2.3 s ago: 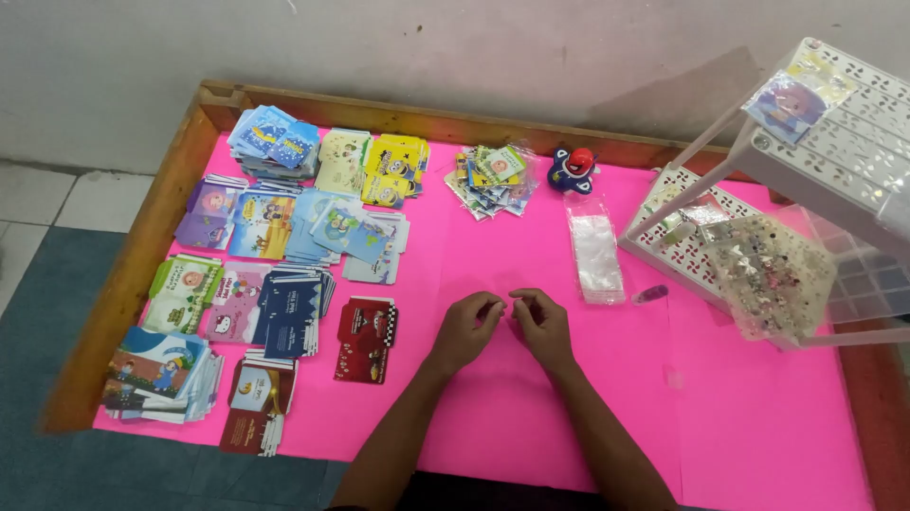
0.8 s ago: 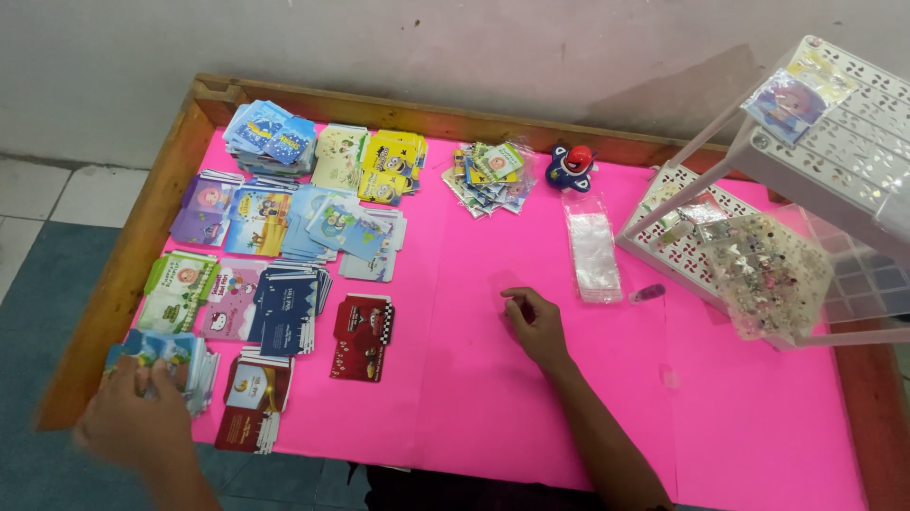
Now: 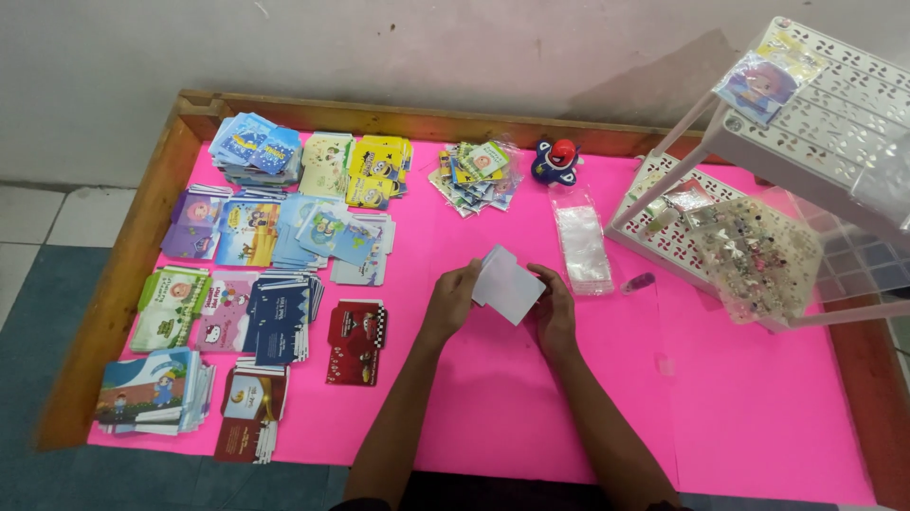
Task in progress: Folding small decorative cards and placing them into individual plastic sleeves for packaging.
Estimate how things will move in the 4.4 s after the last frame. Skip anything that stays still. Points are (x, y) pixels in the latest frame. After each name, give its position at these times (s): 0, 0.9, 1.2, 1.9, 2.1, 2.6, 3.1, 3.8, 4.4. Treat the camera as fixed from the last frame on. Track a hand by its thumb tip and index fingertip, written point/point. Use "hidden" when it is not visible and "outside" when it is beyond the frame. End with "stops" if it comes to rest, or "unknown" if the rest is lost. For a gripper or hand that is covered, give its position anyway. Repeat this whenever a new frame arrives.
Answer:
blue cartoon paper envelope card: (508, 285) (482, 268) (480, 275) stops
left hand: (475, 260)/(481, 296) (472, 298)/(454, 278) (483, 302)/(455, 275) (479, 314)/(478, 310) (479, 316)/(474, 314) (476, 314)/(476, 310) (475, 312)/(475, 309) (477, 308)/(473, 294) (487, 311)/(476, 291)
right hand: (558, 288)/(529, 268) (490, 309)/(505, 276) (486, 314)/(486, 304) (487, 317)/(485, 311) (489, 317)/(487, 308) (489, 314)/(491, 303) (488, 312)/(490, 303) (502, 312)/(498, 303) (503, 312)/(498, 302)

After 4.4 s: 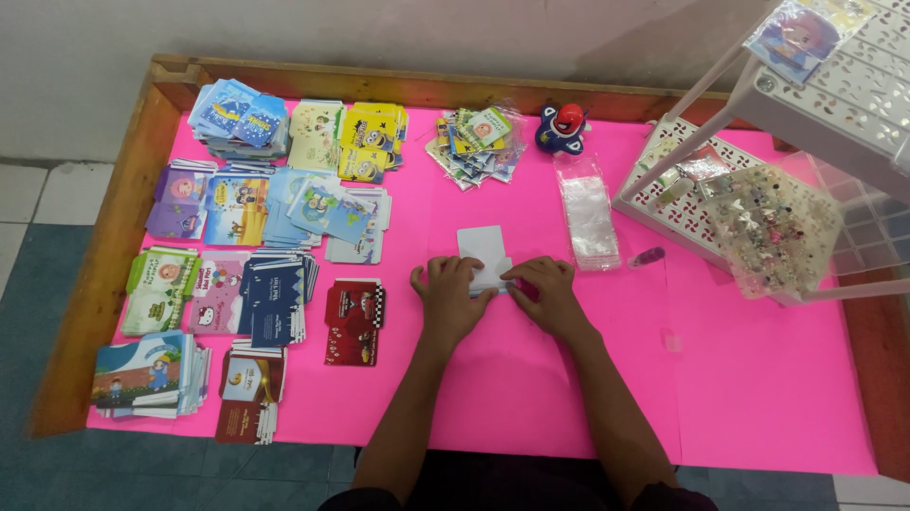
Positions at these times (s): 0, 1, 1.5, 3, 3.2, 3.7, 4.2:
blue cartoon paper envelope card: (483, 258) (483, 258) (483, 258) (501, 263) stops
left hand: (493, 290)/(481, 269) (472, 288)/(479, 275) (472, 291)/(477, 275) (470, 287)/(476, 288) (486, 299)/(483, 293) stops

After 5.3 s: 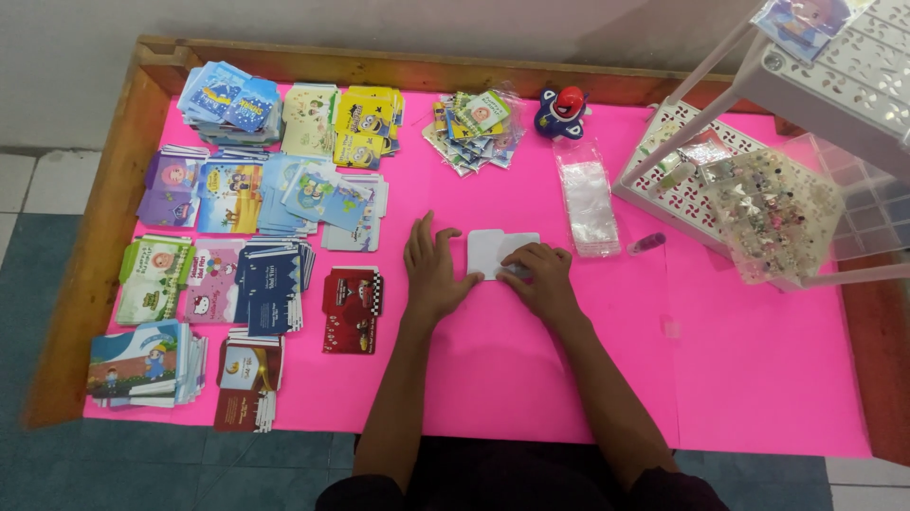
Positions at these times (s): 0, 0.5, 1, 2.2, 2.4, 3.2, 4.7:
left hand: (481, 275)/(457, 236) (486, 277)/(458, 236) (482, 277)/(458, 238) (479, 277)/(459, 233) (471, 273)/(459, 236) (476, 273)/(473, 256) (478, 273)/(473, 258)
right hand: (498, 273)/(502, 265) (484, 275)/(501, 264) (501, 275)/(512, 261) (505, 274)/(511, 262) (506, 274)/(511, 262) (508, 270)/(508, 258) (527, 255)/(555, 218)

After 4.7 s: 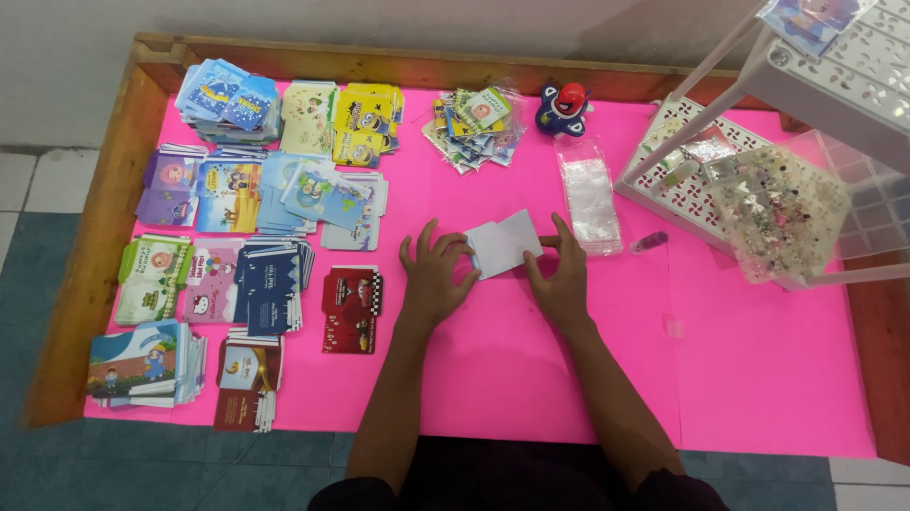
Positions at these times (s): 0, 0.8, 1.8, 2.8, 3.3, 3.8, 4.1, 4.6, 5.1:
right hand: (526, 254)/(554, 216) (490, 280)/(486, 262) (493, 279)/(483, 264) (504, 265)/(495, 251) (502, 263)/(512, 251) (512, 267)/(510, 265) (509, 266)/(508, 257) (510, 266)/(504, 243) (509, 266)/(500, 234)

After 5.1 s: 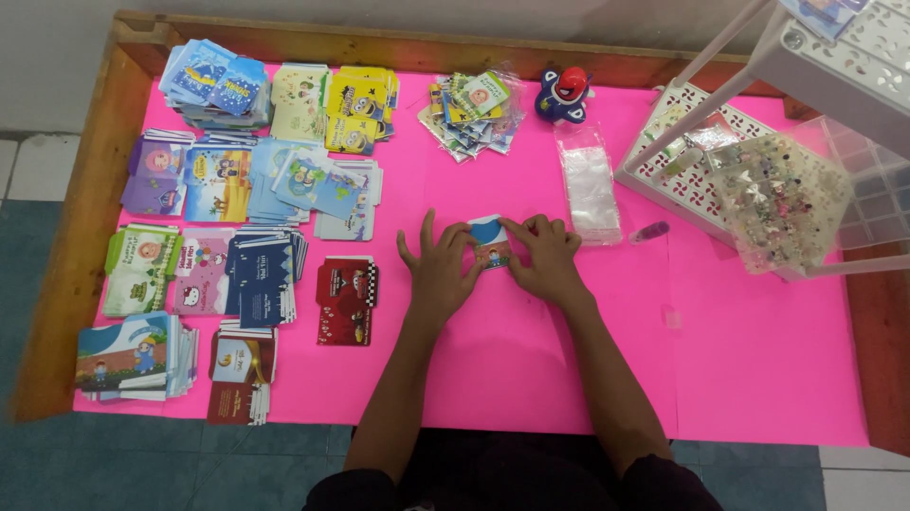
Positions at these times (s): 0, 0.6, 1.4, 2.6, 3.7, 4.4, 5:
blue cartoon paper envelope card: (491, 241) (487, 244) (480, 254) (489, 258) (487, 259) stops
purple glue stick: (650, 231) (650, 231) (650, 231) (596, 233) (507, 283) (512, 277) (511, 254)
left hand: (481, 262)/(472, 247) (480, 258)/(472, 247) (488, 264)/(478, 238) (472, 251)/(469, 248) stops
right hand: (510, 257)/(501, 224) (519, 260)/(506, 226) (501, 260)/(491, 253) (573, 237)/(605, 227) (501, 296)/(507, 277) (505, 288)/(508, 268) (501, 259)/(509, 243)

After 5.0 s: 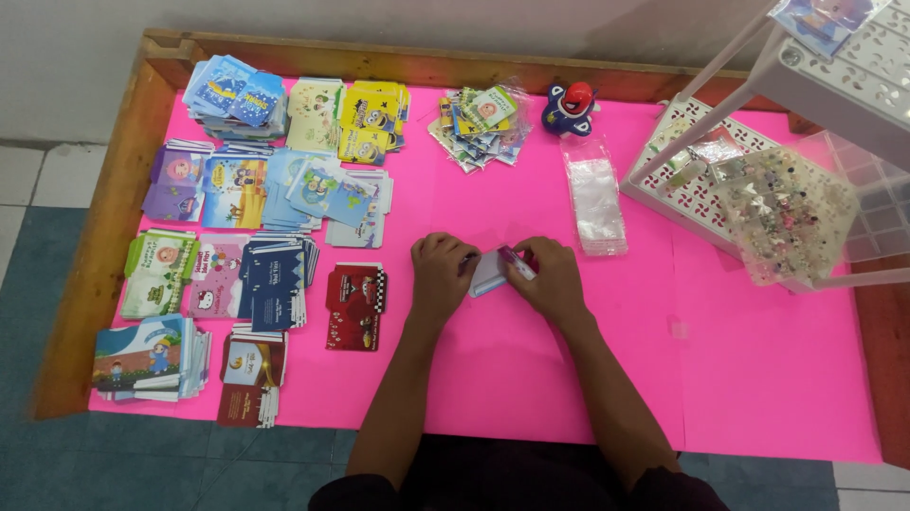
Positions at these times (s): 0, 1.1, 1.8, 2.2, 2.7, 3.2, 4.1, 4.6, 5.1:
blue cartoon paper envelope card: (488, 271) (498, 271) (500, 271) (502, 269) (498, 269) (490, 269) (502, 256) (493, 252) (503, 266)
purple glue stick: (516, 263) (659, 231) (674, 240) (670, 239) stops
left hand: (478, 258)/(478, 256) (514, 288)/(506, 280) (505, 277)/(502, 269) (501, 282)/(504, 271) (500, 281)/(504, 267) (482, 286)/(482, 265) (491, 269)/(485, 263) (499, 261)/(499, 282) (500, 266)/(486, 286)
right hand: (506, 267)/(514, 252) (641, 235)/(659, 227) (657, 245)/(675, 234) (654, 248)/(679, 233) (509, 275)/(505, 249) (513, 284)/(507, 249) (519, 267)/(525, 248) (493, 283)/(499, 266) (513, 269)/(519, 268)

